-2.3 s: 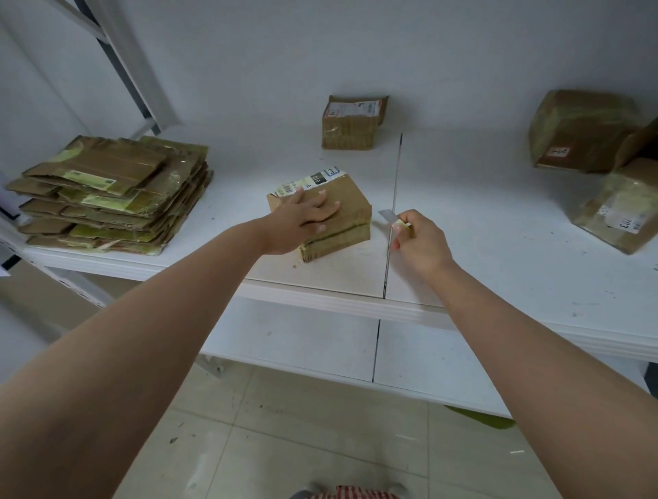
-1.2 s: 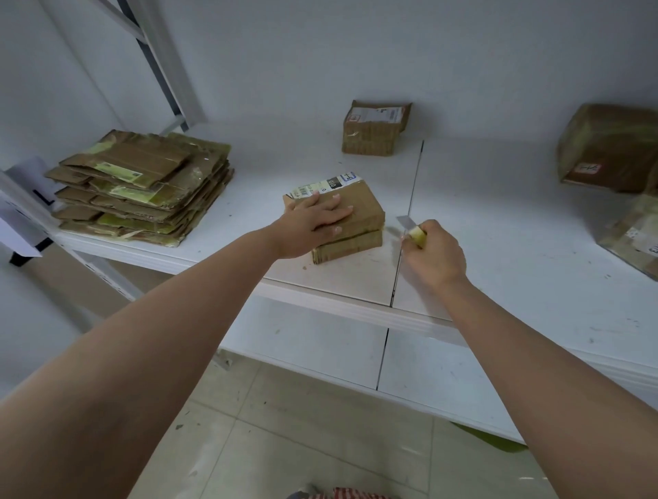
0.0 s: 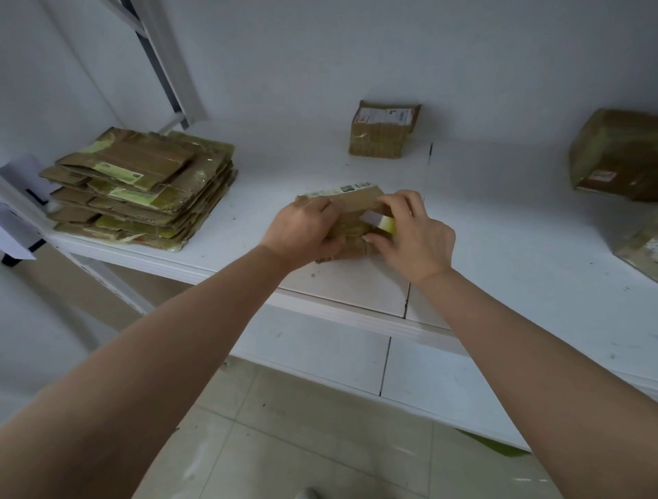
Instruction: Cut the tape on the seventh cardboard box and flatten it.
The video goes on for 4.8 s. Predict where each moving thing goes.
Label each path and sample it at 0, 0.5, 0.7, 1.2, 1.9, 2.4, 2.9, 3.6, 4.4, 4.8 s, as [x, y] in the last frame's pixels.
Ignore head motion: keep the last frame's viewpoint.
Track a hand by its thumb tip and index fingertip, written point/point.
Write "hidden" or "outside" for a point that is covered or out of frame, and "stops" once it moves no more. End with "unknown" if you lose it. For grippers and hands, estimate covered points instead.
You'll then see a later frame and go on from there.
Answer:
cardboard box with white and black label strip: [347, 219] [346, 220] [350, 228] [352, 236] [349, 237] [349, 237] [349, 239] [349, 243] [360, 242] [378, 242]
small yellow utility knife: [382, 222] [376, 235] [377, 233] [386, 262] [401, 229] [385, 286] [376, 295] [412, 263] [415, 255] [433, 261]
left hand: [338, 241]/[334, 217] [339, 242]/[331, 216] [334, 253]/[328, 215] [338, 282]/[339, 244] [346, 248]/[344, 235] [335, 260]/[344, 229] [333, 260]/[341, 232] [341, 264]/[337, 235] [326, 277]/[315, 212] [322, 273]/[338, 224]
right hand: [368, 233]/[380, 203] [379, 260]/[391, 231] [380, 238]/[393, 211] [413, 283]/[407, 262] [396, 232]/[395, 219] [388, 292]/[362, 264] [384, 296]/[358, 284] [389, 258]/[419, 236] [407, 252]/[409, 221] [419, 264]/[428, 237]

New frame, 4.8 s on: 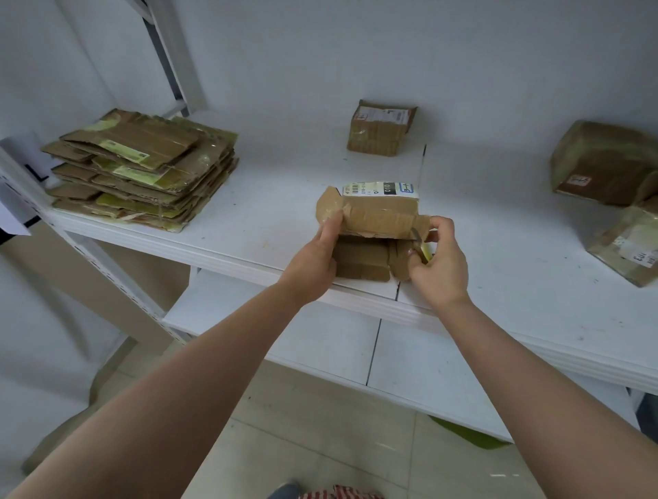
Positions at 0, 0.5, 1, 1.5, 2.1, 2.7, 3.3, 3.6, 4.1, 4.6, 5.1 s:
cardboard box with white and black label strip: [374, 228] [386, 232] [394, 231] [397, 238] [407, 250] [393, 242] [395, 246] [393, 247] [389, 249] [396, 248] [398, 243]
small yellow utility knife: [425, 248] [451, 242] [468, 242] [462, 205] [467, 218] [424, 228] [421, 242] [412, 247] [406, 253] [434, 243] [451, 236]
left hand: [321, 255]/[338, 210] [340, 267]/[358, 232] [335, 242]/[360, 243] [325, 240]/[346, 242] [327, 247]/[358, 254] [353, 252]/[367, 241] [383, 235]/[376, 217] [397, 256]/[382, 215] [397, 256]/[379, 221] [384, 241]/[378, 221] [365, 238]/[327, 223]
right hand: [411, 250]/[421, 225] [437, 230]/[437, 240] [455, 225]/[447, 252] [438, 205]/[433, 216] [447, 215]/[439, 237] [420, 223]/[415, 220] [419, 237]/[411, 232] [410, 242]/[408, 216] [400, 250]/[407, 219] [425, 233]/[421, 223] [450, 233]/[453, 234]

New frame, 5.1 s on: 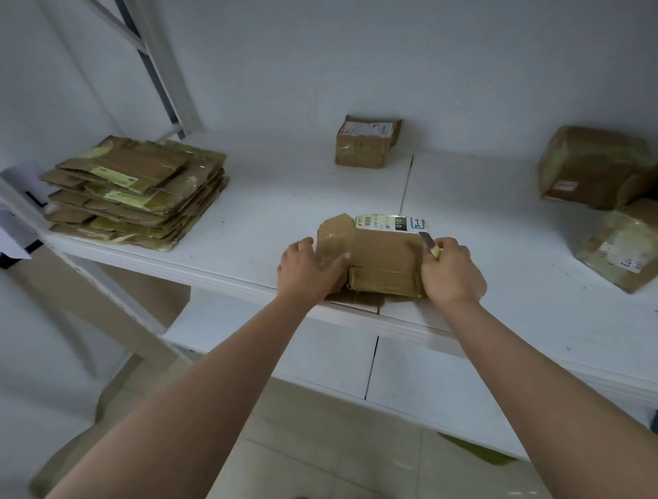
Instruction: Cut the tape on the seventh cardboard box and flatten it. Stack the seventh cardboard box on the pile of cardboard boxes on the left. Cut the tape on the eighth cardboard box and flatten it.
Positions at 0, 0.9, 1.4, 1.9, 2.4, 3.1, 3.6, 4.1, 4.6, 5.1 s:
cardboard box with white and black label strip: [375, 257] [262, 179] [93, 120] [109, 160] [118, 175] [96, 153] [125, 153] stops
small cardboard box with white and red label: [366, 142] [366, 142] [366, 142] [366, 142] [366, 142] [366, 142] [366, 142] [366, 142] [369, 139] [375, 167]
small yellow utility knife: [433, 247] [322, 185] [167, 141] [150, 183] [152, 206] [255, 191] [412, 211] [415, 183] [417, 170] [423, 169]
left hand: [346, 253]/[310, 239] [231, 181]/[188, 149] [69, 118]/[47, 87] [80, 143]/[90, 134] [131, 192]/[132, 172] [167, 162]/[162, 158] [331, 200]/[331, 181] [357, 175]/[356, 147] [358, 158]/[374, 119] [361, 169]/[374, 151]
right hand: [431, 245]/[436, 245] [310, 175]/[320, 179] [147, 127]/[153, 114] [138, 179]/[132, 169] [151, 208]/[138, 185] [243, 182]/[250, 182] [403, 203]/[404, 209] [408, 178]/[408, 189] [411, 164]/[416, 170] [416, 166]/[417, 173]

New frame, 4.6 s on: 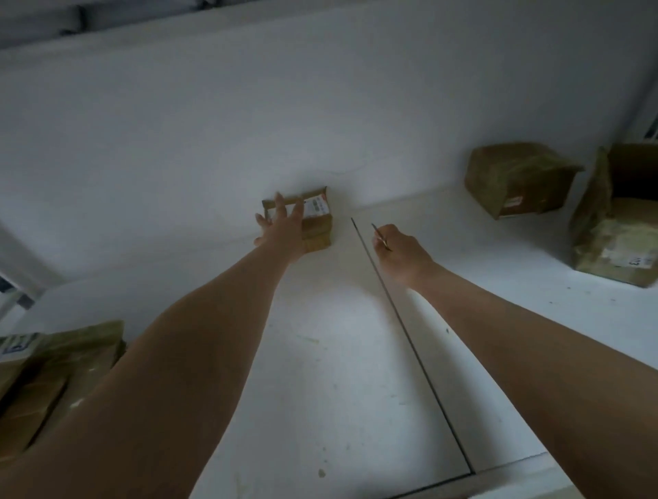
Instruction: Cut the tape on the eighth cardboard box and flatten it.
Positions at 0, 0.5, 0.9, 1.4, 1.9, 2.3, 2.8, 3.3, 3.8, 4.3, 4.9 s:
small cardboard box with white and red label: [301, 219] [328, 249] [385, 309] [379, 350] [343, 392] [330, 384] [325, 392] [324, 390] [326, 388] [329, 387] [330, 384]
small yellow utility knife: [382, 239] [389, 236] [428, 256] [462, 296] [431, 338] [418, 366] [402, 363] [406, 383] [415, 426] [443, 390] [412, 367]
left hand: [300, 245]/[300, 198] [317, 261]/[321, 234] [361, 294]/[325, 293] [361, 358]/[313, 335] [304, 391]/[247, 381] [371, 362]/[363, 323] [372, 372]/[363, 329] [369, 365]/[358, 327] [371, 365]/[358, 328] [375, 392]/[370, 337] [363, 388]/[369, 346]
right hand: [375, 236]/[379, 239] [383, 236]/[382, 241] [416, 250]/[407, 271] [439, 292]/[421, 315] [415, 344]/[432, 359] [425, 368]/[418, 367] [401, 363]/[402, 370] [413, 391]/[422, 406] [422, 426]/[433, 453] [447, 393]/[445, 405] [426, 366]/[415, 366]

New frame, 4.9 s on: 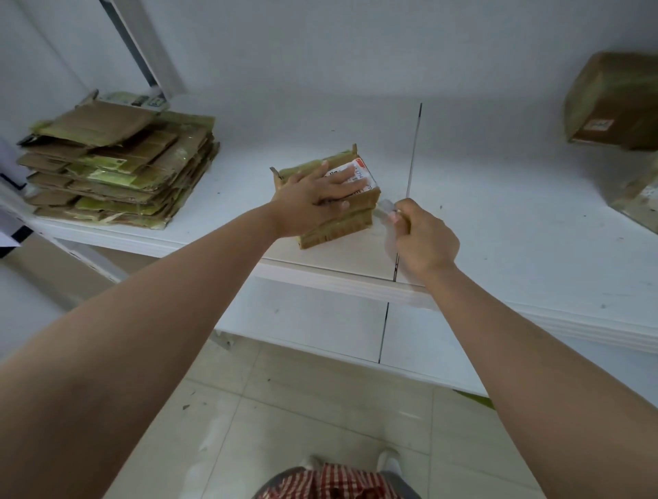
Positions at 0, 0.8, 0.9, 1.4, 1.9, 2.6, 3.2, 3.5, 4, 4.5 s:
small cardboard box with white and red label: [329, 199] [337, 187] [335, 186] [342, 184] [342, 185] [331, 185] [351, 201] [352, 201] [340, 194] [335, 190]
small yellow utility knife: [392, 210] [400, 213] [400, 211] [375, 224] [371, 219] [404, 222] [368, 233] [366, 236] [367, 207] [355, 193]
left hand: [345, 199]/[364, 178] [347, 164]/[355, 141] [348, 196]/[359, 172] [353, 189]/[360, 169] [355, 190]/[361, 169] [348, 195]/[355, 174] [320, 235]/[324, 193] [319, 232]/[323, 199] [325, 220]/[315, 192] [327, 194]/[318, 169]
right hand: [401, 211]/[396, 213] [406, 217]/[406, 223] [406, 218]/[404, 219] [381, 228]/[378, 224] [386, 245]/[381, 227] [401, 232]/[402, 232] [352, 243]/[359, 203] [355, 239]/[363, 205] [348, 206]/[357, 174] [368, 179]/[353, 148]

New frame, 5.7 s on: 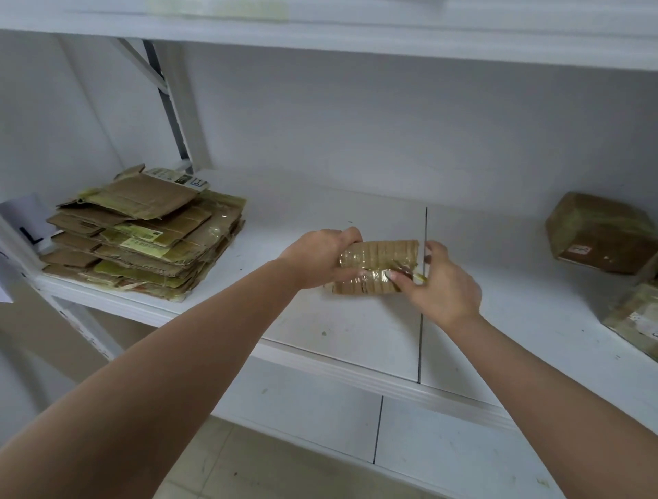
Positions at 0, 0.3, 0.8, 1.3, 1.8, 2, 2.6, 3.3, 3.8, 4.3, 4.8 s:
small cardboard box with white and red label: [374, 265] [380, 264] [383, 263] [379, 279] [379, 281] [379, 281] [378, 280] [377, 283] [366, 278] [368, 278] [365, 288]
small yellow utility knife: [414, 276] [420, 272] [422, 271] [430, 288] [424, 303] [421, 301] [407, 302] [412, 343] [431, 300] [420, 301] [392, 291]
left hand: [365, 271]/[355, 246] [376, 266]/[373, 232] [387, 258]/[372, 233] [382, 296]/[383, 264] [380, 283]/[384, 264] [379, 285]/[382, 265] [387, 288]/[390, 265] [387, 291]/[390, 269] [377, 300]/[365, 275] [365, 300]/[362, 280] [362, 290]/[354, 269]
right hand: [390, 269]/[424, 242] [384, 275]/[401, 265] [393, 266]/[406, 270] [414, 296]/[427, 295] [428, 317]/[428, 307] [425, 313]/[426, 305] [410, 308]/[409, 305] [406, 337]/[403, 333] [413, 302]/[428, 302] [407, 296]/[422, 286] [374, 306]/[386, 276]

